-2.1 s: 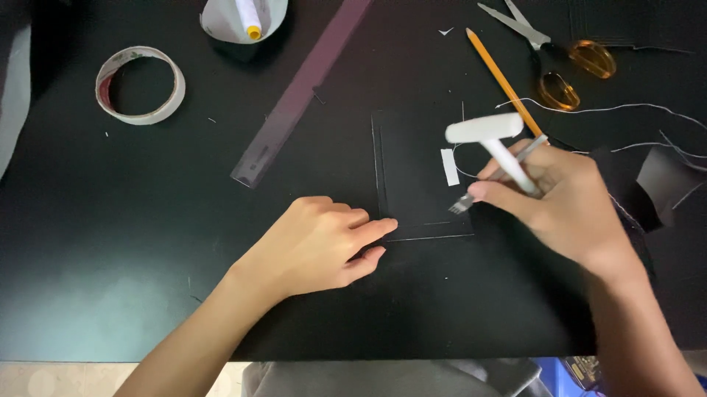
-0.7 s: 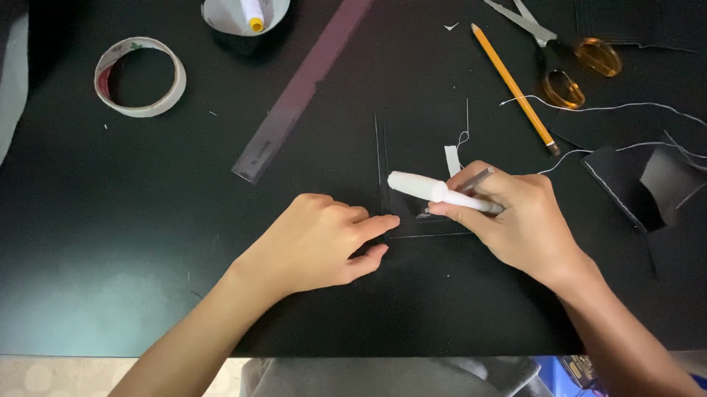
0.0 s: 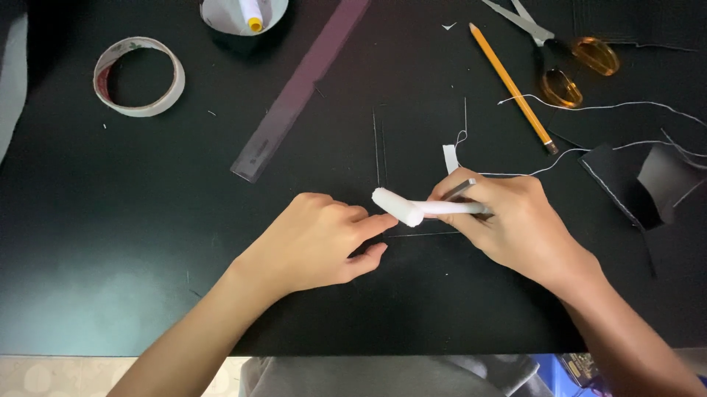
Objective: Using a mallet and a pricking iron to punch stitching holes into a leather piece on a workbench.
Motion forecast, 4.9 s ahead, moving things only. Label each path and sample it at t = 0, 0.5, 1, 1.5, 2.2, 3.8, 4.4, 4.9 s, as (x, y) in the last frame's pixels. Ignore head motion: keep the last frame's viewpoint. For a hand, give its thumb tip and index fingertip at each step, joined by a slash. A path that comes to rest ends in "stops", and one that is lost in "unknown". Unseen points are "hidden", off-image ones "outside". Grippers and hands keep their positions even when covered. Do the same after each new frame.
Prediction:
white mallet: (425, 207) (424, 205) (404, 212) (443, 213) (524, 192) (514, 212) outside (669, 192)
metal pricking iron: (449, 195) (450, 194) (436, 196) (449, 193) (439, 194) (428, 213) (434, 202) (433, 208)
left hand: (378, 244)/(388, 222) (379, 245)/(388, 223) (335, 216)/(348, 221) (446, 191)/(427, 200) (437, 206)/(425, 209) (432, 213)/(418, 221) (433, 213)/(413, 223) (432, 211)/(412, 222)
right hand: (437, 214)/(440, 205) (438, 213)/(448, 208) (434, 218)/(427, 206) (432, 222)/(446, 213) (569, 254)/(552, 207) (627, 264)/(626, 261) (572, 234)/(572, 238) (571, 290)/(564, 281)

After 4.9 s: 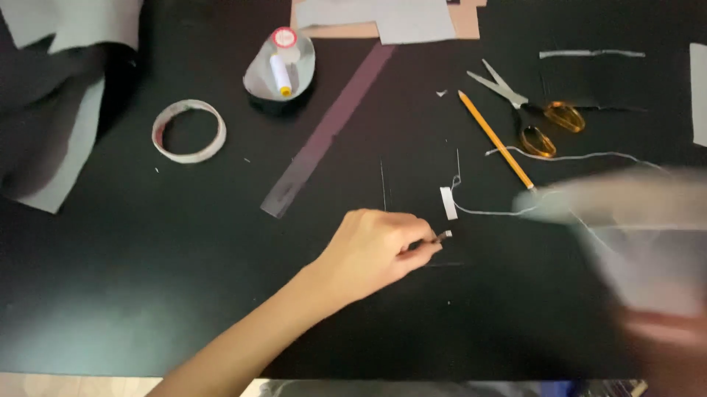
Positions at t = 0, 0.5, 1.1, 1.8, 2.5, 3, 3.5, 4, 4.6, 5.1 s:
white mallet: (630, 226) (489, 248) (474, 229) (441, 229) (449, 197) (448, 200) (447, 200) (447, 201) (446, 202) (427, 222)
metal pricking iron: (435, 239) (433, 241) (434, 243) (453, 219) (445, 224) stops
left hand: (435, 242)/(418, 252) (436, 245)/(427, 249) (432, 245)/(422, 245) (383, 256)/(389, 259) (377, 255)/(365, 271) stops
right hand: (561, 314)/(554, 306) (591, 304)/(585, 304) (446, 255)/(449, 224) (442, 235)/(448, 234) (442, 226)/(444, 222) (441, 228)/(443, 222) (440, 229)/(441, 223) (442, 229)/(443, 222) (441, 230)/(442, 223) (432, 241)/(439, 231)

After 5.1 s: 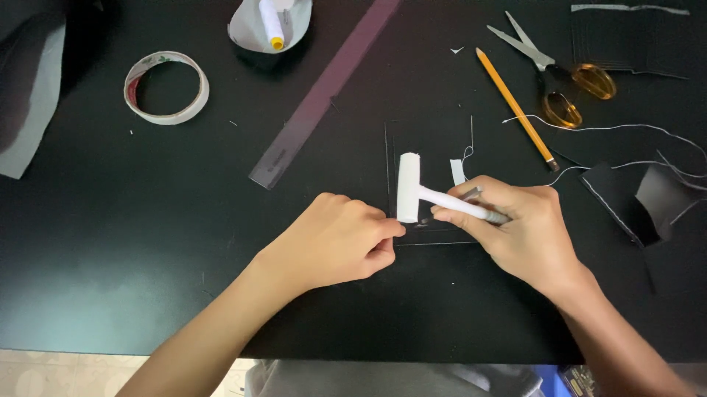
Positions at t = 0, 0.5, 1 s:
white mallet: (436, 197) (433, 199) (451, 191)

